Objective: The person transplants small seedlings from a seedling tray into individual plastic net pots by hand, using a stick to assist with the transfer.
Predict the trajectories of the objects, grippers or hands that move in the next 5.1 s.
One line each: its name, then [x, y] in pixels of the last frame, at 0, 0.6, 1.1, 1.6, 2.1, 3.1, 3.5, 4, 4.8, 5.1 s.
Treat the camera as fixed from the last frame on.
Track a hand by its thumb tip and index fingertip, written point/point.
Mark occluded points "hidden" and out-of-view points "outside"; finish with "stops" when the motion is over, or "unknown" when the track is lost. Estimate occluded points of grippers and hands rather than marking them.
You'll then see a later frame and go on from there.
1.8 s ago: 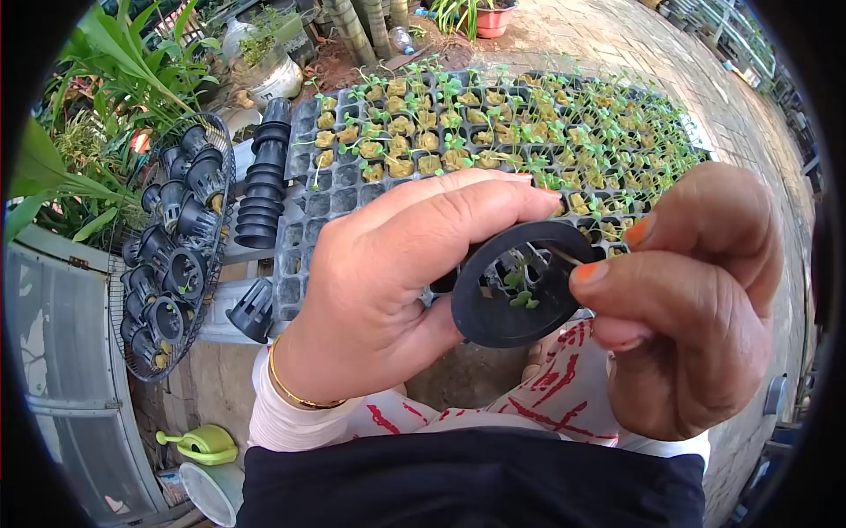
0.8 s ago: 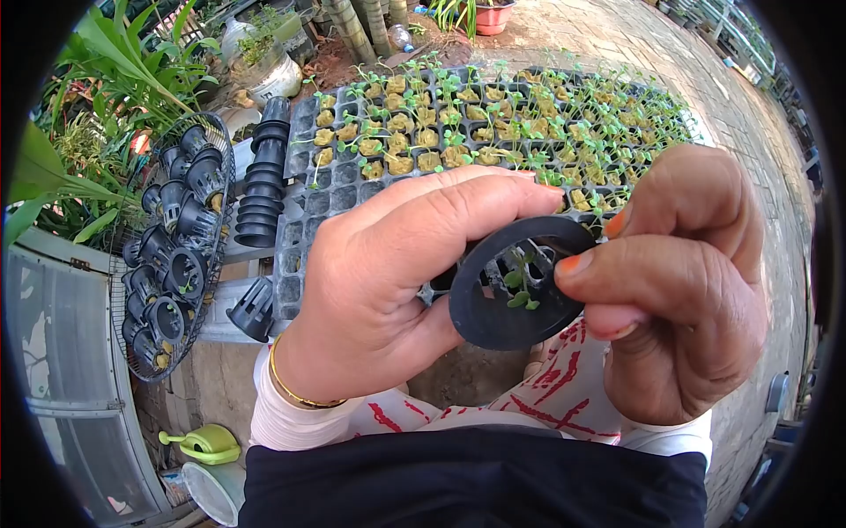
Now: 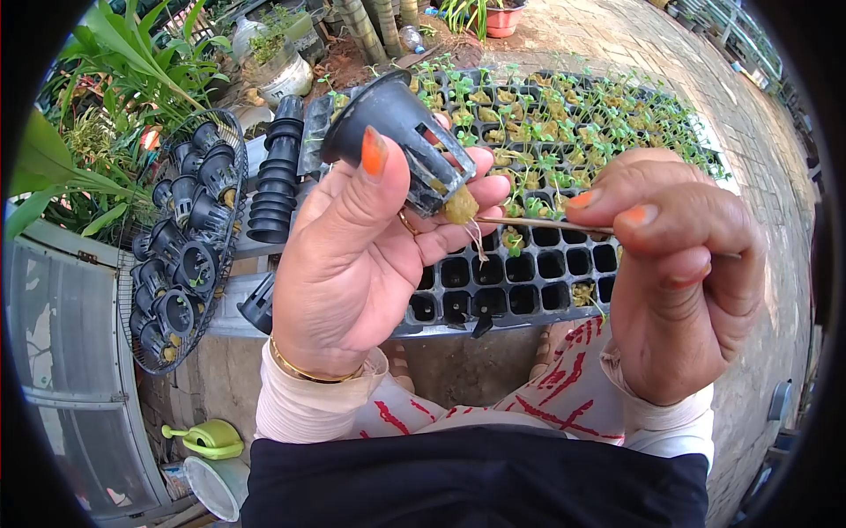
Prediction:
black plastic net pot: [403, 143] [418, 152] [423, 155] [425, 155] [427, 155] [429, 167] [436, 169] [416, 148] [396, 165] [390, 163]
seedling in rockwool plug: [459, 206] [464, 231] [465, 235] [466, 236] [467, 236] [472, 248] [477, 252] [469, 216] [442, 234] [423, 236]
thin wooden stick: [582, 227] [562, 195] [567, 204] [573, 198] [576, 213] [565, 209] [562, 215] [590, 186] [569, 217] [543, 242]
left hand: [335, 136]/[435, 120] [334, 150]/[455, 143] [363, 135]/[467, 147] unknown
right hand: [689, 295]/[634, 226] [658, 172]/[601, 168] [676, 194]/[607, 185] [680, 183]/[613, 175] [678, 223]/[612, 189] [667, 205]/[600, 184] [655, 211]/[591, 191] [696, 182]/[635, 159] [686, 269]/[625, 218] [635, 357]/[604, 270]

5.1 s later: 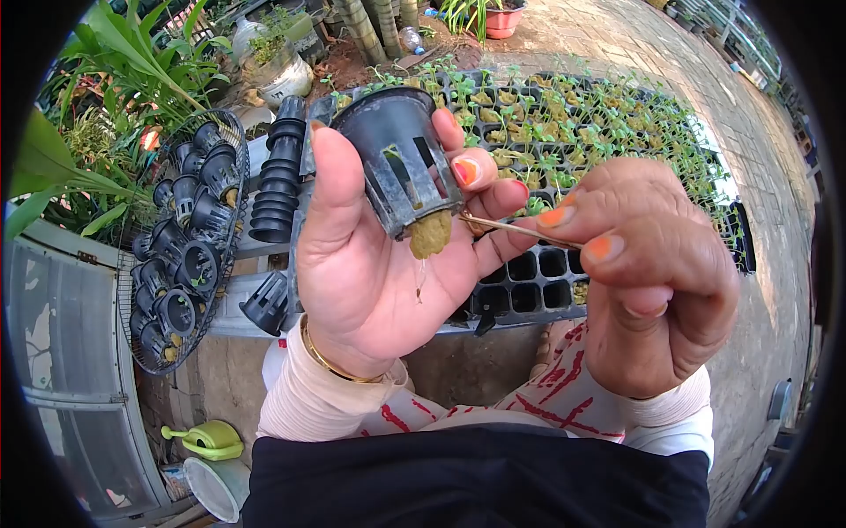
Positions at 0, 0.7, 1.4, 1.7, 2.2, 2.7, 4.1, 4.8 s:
black plastic net pot: [398, 161] [409, 161] [416, 173] [417, 176] [426, 179] [427, 182] [224, 190] [102, 247]
seedling in rockwool plug: [430, 234] [433, 239] [436, 242] [436, 243] [449, 250] [454, 250] [268, 263] [121, 271]
thin wooden stick: [550, 238] [554, 239] [554, 224] [541, 227] [536, 235] [525, 248] hidden hidden
left hand: [303, 143]/[450, 117] [302, 139]/[462, 119] [331, 143]/[451, 161] [332, 144]/[448, 163] [319, 157]/[460, 165] [329, 163]/[443, 162] [196, 223]/[277, 132] [101, 242]/[111, 250]
right hand: [640, 347]/[609, 264] [626, 351]/[593, 264] [644, 266]/[599, 220] [617, 268]/[578, 217] [619, 276]/[581, 234] [624, 260]/[576, 243] [282, 138]/[290, 116] [112, 236]/[121, 231]

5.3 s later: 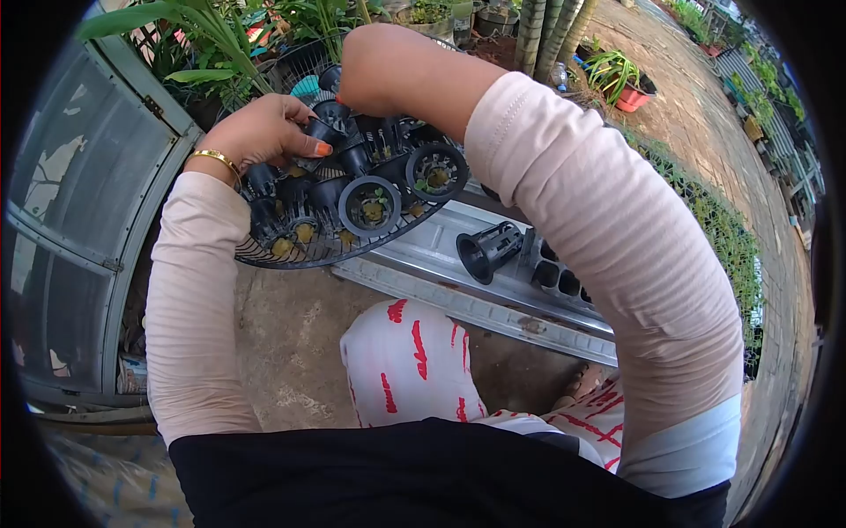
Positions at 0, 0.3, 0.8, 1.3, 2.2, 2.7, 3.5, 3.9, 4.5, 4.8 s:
black plastic net pot: [321, 129] [336, 120] hidden hidden hidden hidden hidden hidden hidden hidden
thin wooden stick: hidden [408, 13] [770, 230] [733, 278] [715, 282] [710, 278] [688, 265] [679, 261] [673, 252] [667, 262]
left hand: [324, 150]/[314, 125] [331, 144]/[315, 109] [688, 235]/[683, 183] [655, 305]/[667, 277] [653, 273]/[665, 260] [635, 271]/[647, 247] [653, 281]/[661, 266] [653, 279]/[662, 264] [652, 278]/[660, 261] [650, 275]/[659, 257]
right hand: [350, 96]/[370, 89] [435, 57]/[449, 52] [786, 164]/[758, 178] [750, 284]/[738, 282] [727, 279]/[724, 275] [714, 283]/[716, 275] [698, 270]/[694, 263] [688, 263]/[686, 256] [686, 254]/[682, 249] [681, 263]/[675, 259]

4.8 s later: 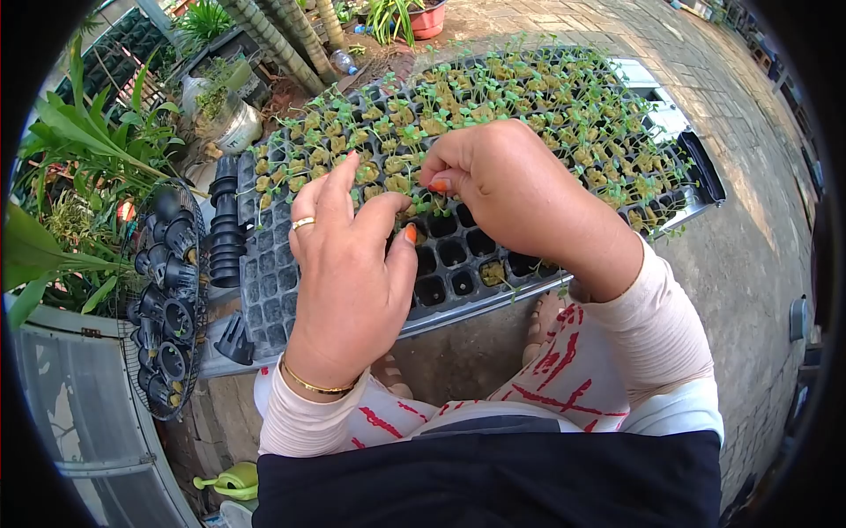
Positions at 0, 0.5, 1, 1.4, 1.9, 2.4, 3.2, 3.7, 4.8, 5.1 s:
thin wooden stick: [423, 193] [430, 183] [419, 182] hidden hidden hidden [541, 69] hidden hidden hidden
seedling in rockwool plug: hidden hidden hidden hidden hidden hidden [374, 117] [417, 150] [383, 180] [360, 204]
left hand: [395, 239]/[394, 205] [391, 227]/[390, 181] [383, 239]/[392, 180] [387, 215]/[395, 168] [415, 182]/[428, 166] [422, 188]/[435, 165] [343, 119]/[361, 114] [365, 136]/[396, 142] [291, 255]/[298, 185] [221, 273]/[216, 206]
right hand: [449, 173]/[439, 174] [463, 170]/[448, 167] [449, 161]/[441, 162] [453, 186]/[441, 184] [463, 187]/[451, 187] [478, 176]/[463, 176] [589, 36]/[551, 38] [459, 175]/[436, 104] [409, 153]/[376, 157] [374, 190]/[353, 183]

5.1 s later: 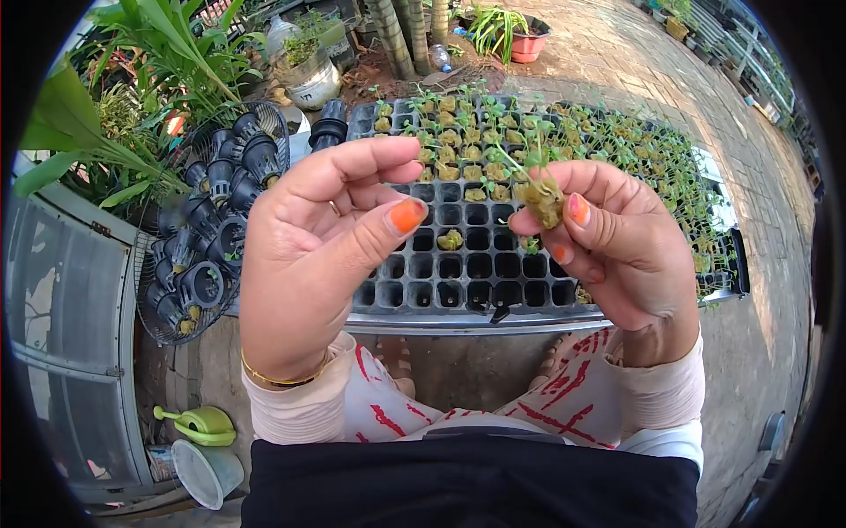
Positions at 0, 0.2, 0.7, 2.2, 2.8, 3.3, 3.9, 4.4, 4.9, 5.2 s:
black plastic net pot: [287, 284] [287, 284] [287, 284] [284, 284] [432, 218] [455, 209] [455, 214] [469, 221] [469, 218] [477, 222]
seedling in rockwool plug: [543, 202] [528, 206] [545, 193] [528, 227] [545, 222] [533, 215] stops
left hand: [413, 208]/[399, 143] [436, 265]/[427, 189] [263, 220]/[263, 198] [295, 313]/[284, 251] [434, 251]/[429, 180] [459, 246]/[450, 173] [451, 247]/[449, 179] [454, 252]/[478, 201] [452, 250]/[464, 170] [461, 257]/[483, 182]
right hand: [570, 198]/[534, 182] [557, 199]/[527, 184] [570, 187]/[541, 169] [539, 255]/[535, 204] [560, 241]/[565, 213] [549, 244]/[547, 219] [550, 244]/[540, 218] [553, 239]/[539, 211] [541, 239]/[537, 214] [548, 236]/[543, 213]

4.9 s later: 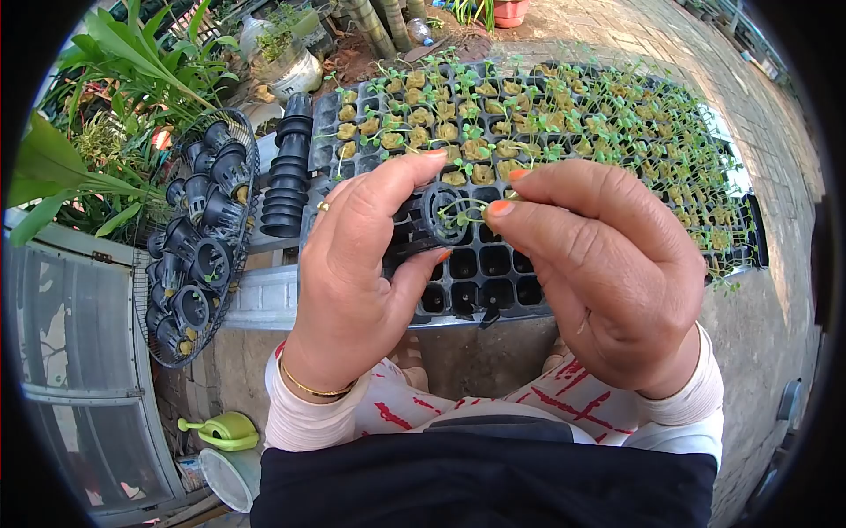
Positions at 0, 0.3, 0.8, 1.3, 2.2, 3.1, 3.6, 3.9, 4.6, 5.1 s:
black plastic net pot: [430, 220] [437, 226] [438, 226] [445, 231] [457, 228] [453, 238] [444, 235] [446, 236] [457, 233] [456, 238]
seedling in rockwool plug: [500, 213] [506, 213] [498, 232] [498, 217] [483, 226] [504, 221] [519, 223] [521, 233] [532, 235] [536, 235]
left hand: [429, 249]/[423, 158] [440, 257]/[445, 172] [437, 254]/[440, 164] [436, 257]/[447, 167] [453, 260]/[454, 163] [445, 268]/[466, 184] [461, 270]/[458, 192] [468, 274]/[459, 197] [471, 284]/[452, 164] [468, 291]/[436, 147]
right hand: [527, 235]/[516, 208] [536, 230]/[523, 207] [531, 246]/[518, 227] [529, 233]/[517, 208] [517, 242]/[497, 214] [531, 240]/[501, 204] [516, 248]/[510, 203] [537, 261]/[523, 213] [573, 249]/[534, 234] [577, 247]/[538, 215]

